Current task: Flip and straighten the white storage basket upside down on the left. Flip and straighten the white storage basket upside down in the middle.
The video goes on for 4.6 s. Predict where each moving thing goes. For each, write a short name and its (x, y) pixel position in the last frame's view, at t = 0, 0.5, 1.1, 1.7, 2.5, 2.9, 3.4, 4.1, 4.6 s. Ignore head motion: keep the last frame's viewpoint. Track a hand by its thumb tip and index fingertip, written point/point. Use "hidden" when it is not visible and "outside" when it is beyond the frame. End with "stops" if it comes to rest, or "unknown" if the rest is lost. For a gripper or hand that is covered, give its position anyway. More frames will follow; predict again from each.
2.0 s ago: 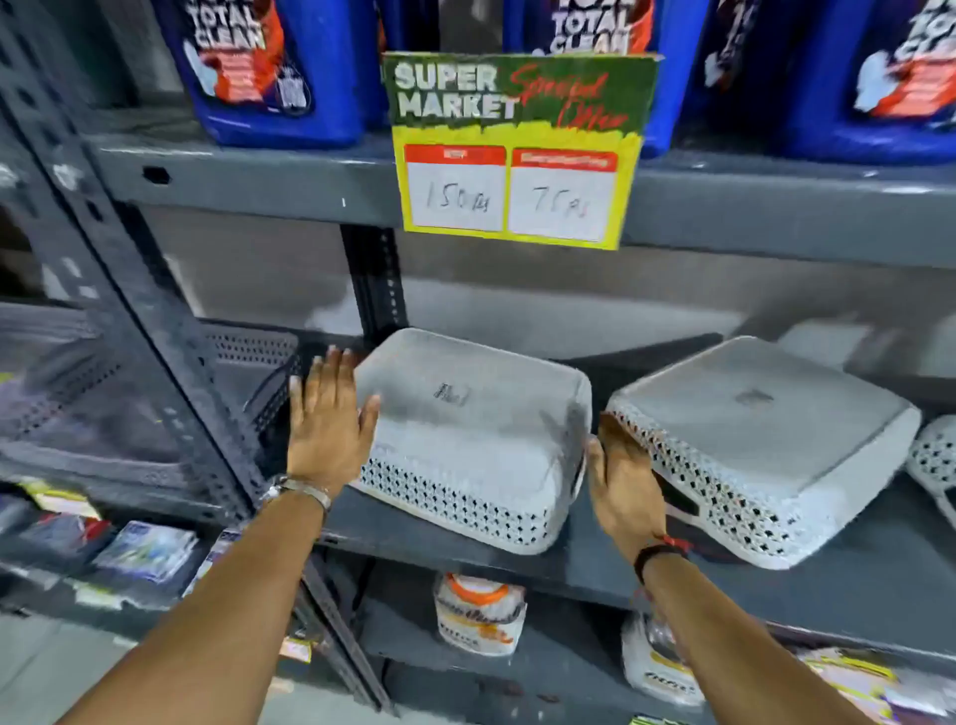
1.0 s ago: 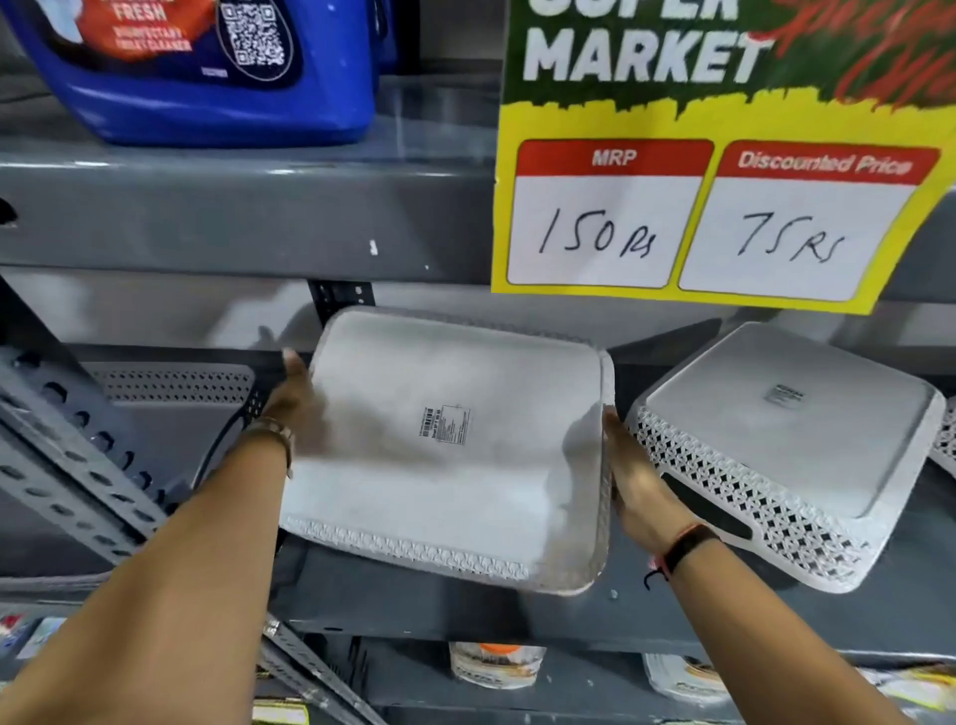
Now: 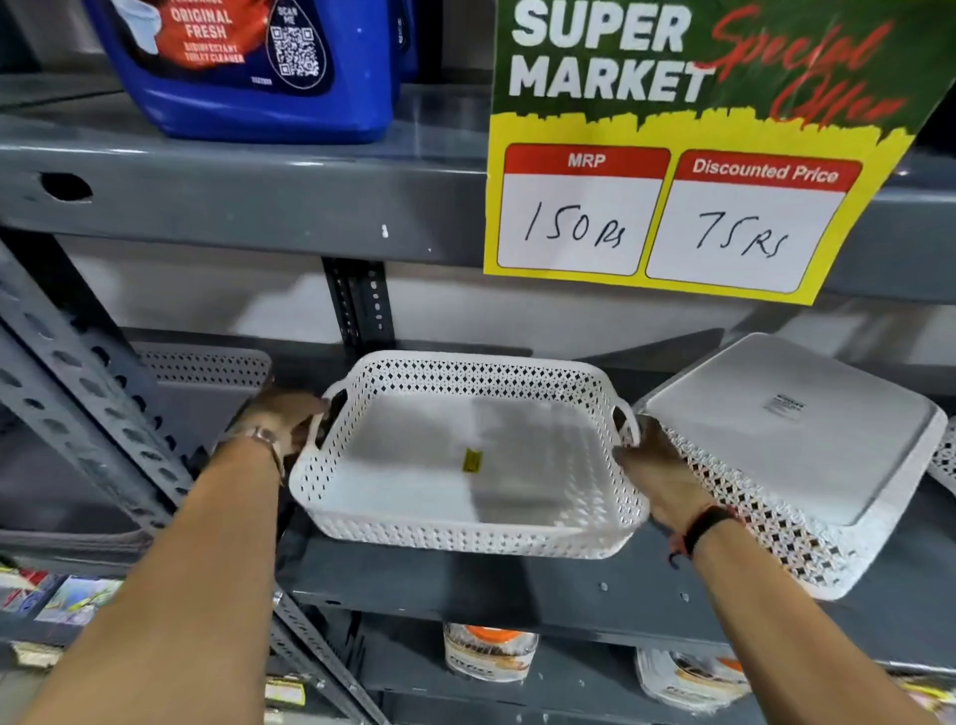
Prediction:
white perforated storage basket: (792, 451) (792, 451) (792, 451) (804, 461) (794, 460) (820, 398) (873, 454) (807, 496) (838, 502)
left hand: (326, 409)/(330, 417) (309, 426)/(311, 440) (489, 353)/(451, 325) (722, 433)/(650, 421) (677, 410)/(621, 441) (670, 340)/(624, 349) (707, 331)/(741, 366) (682, 454)/(616, 443) (782, 435)/(718, 395)
right hand: (615, 460)/(620, 429) (626, 477)/(626, 436) (709, 383)/(724, 364) (923, 368)/(908, 383) (895, 344)/(864, 369) outside/(928, 344) outside (926, 459)/(910, 437) outside

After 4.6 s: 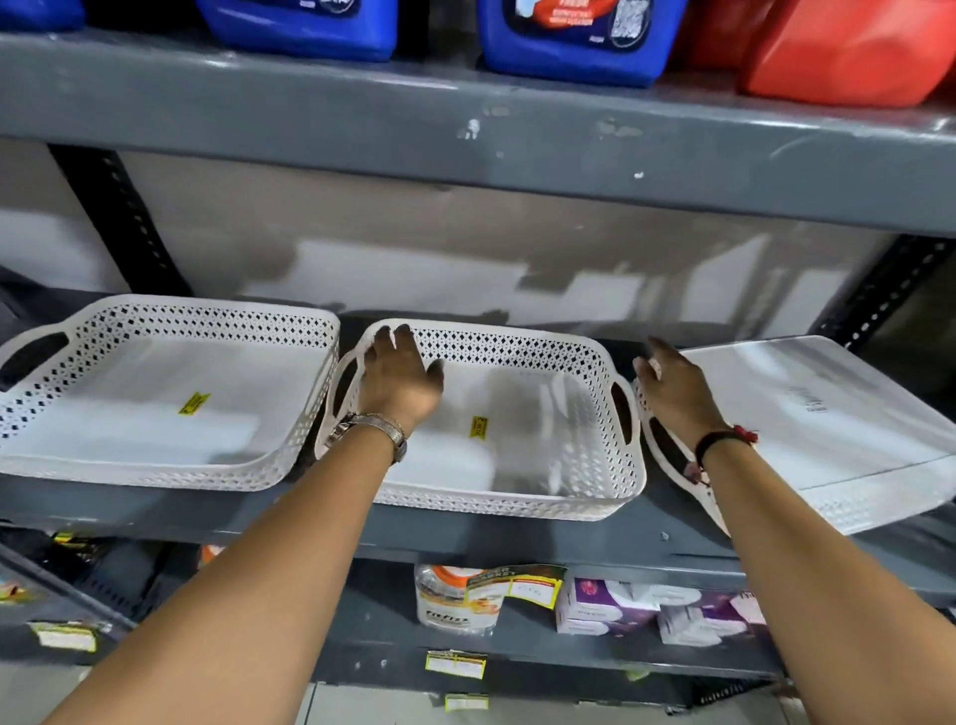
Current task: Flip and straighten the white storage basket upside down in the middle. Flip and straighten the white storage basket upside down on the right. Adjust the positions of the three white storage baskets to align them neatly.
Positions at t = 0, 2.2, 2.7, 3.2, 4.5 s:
white perforated storage basket: (807, 426) (833, 337) (809, 438) (790, 454) (769, 443)
left hand: (435, 358)/(397, 325) (677, 282)/(737, 302) (691, 374)/(677, 388) (708, 412)/(683, 423) (351, 407)/(333, 401)
right hand: (638, 359)/(649, 336) outside (942, 419)/(934, 426) (932, 448)/(918, 428) (608, 428)/(628, 418)

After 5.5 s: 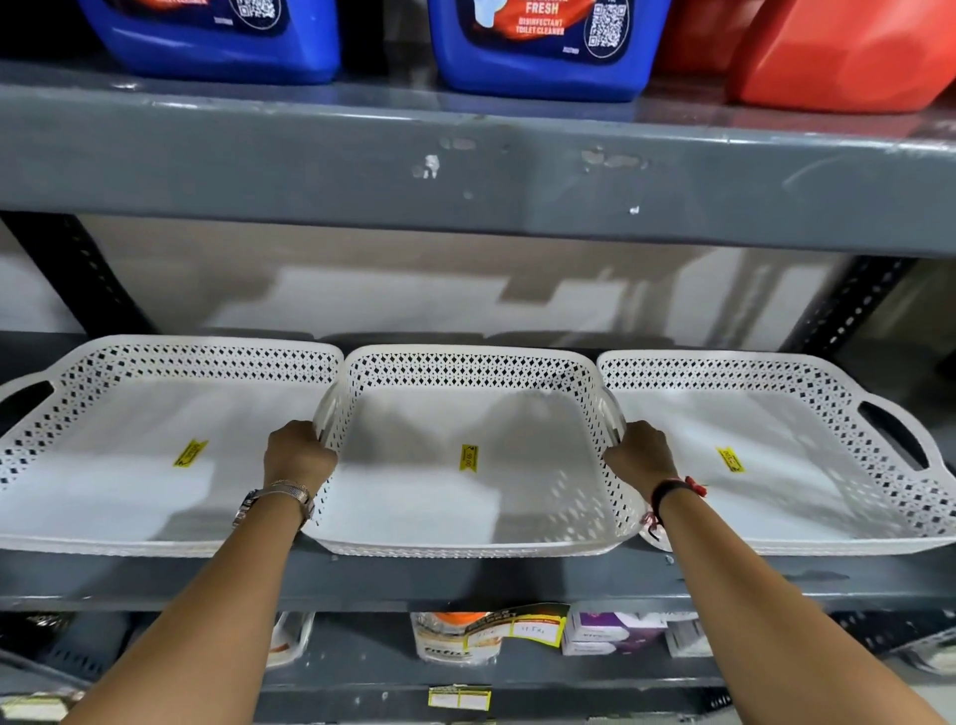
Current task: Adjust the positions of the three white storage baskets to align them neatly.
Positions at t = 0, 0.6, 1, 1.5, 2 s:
left hand: (321, 456)/(314, 455) (321, 465)/(316, 462) (330, 437)/(322, 432) (329, 445)/(323, 439) (322, 470)/(312, 461)

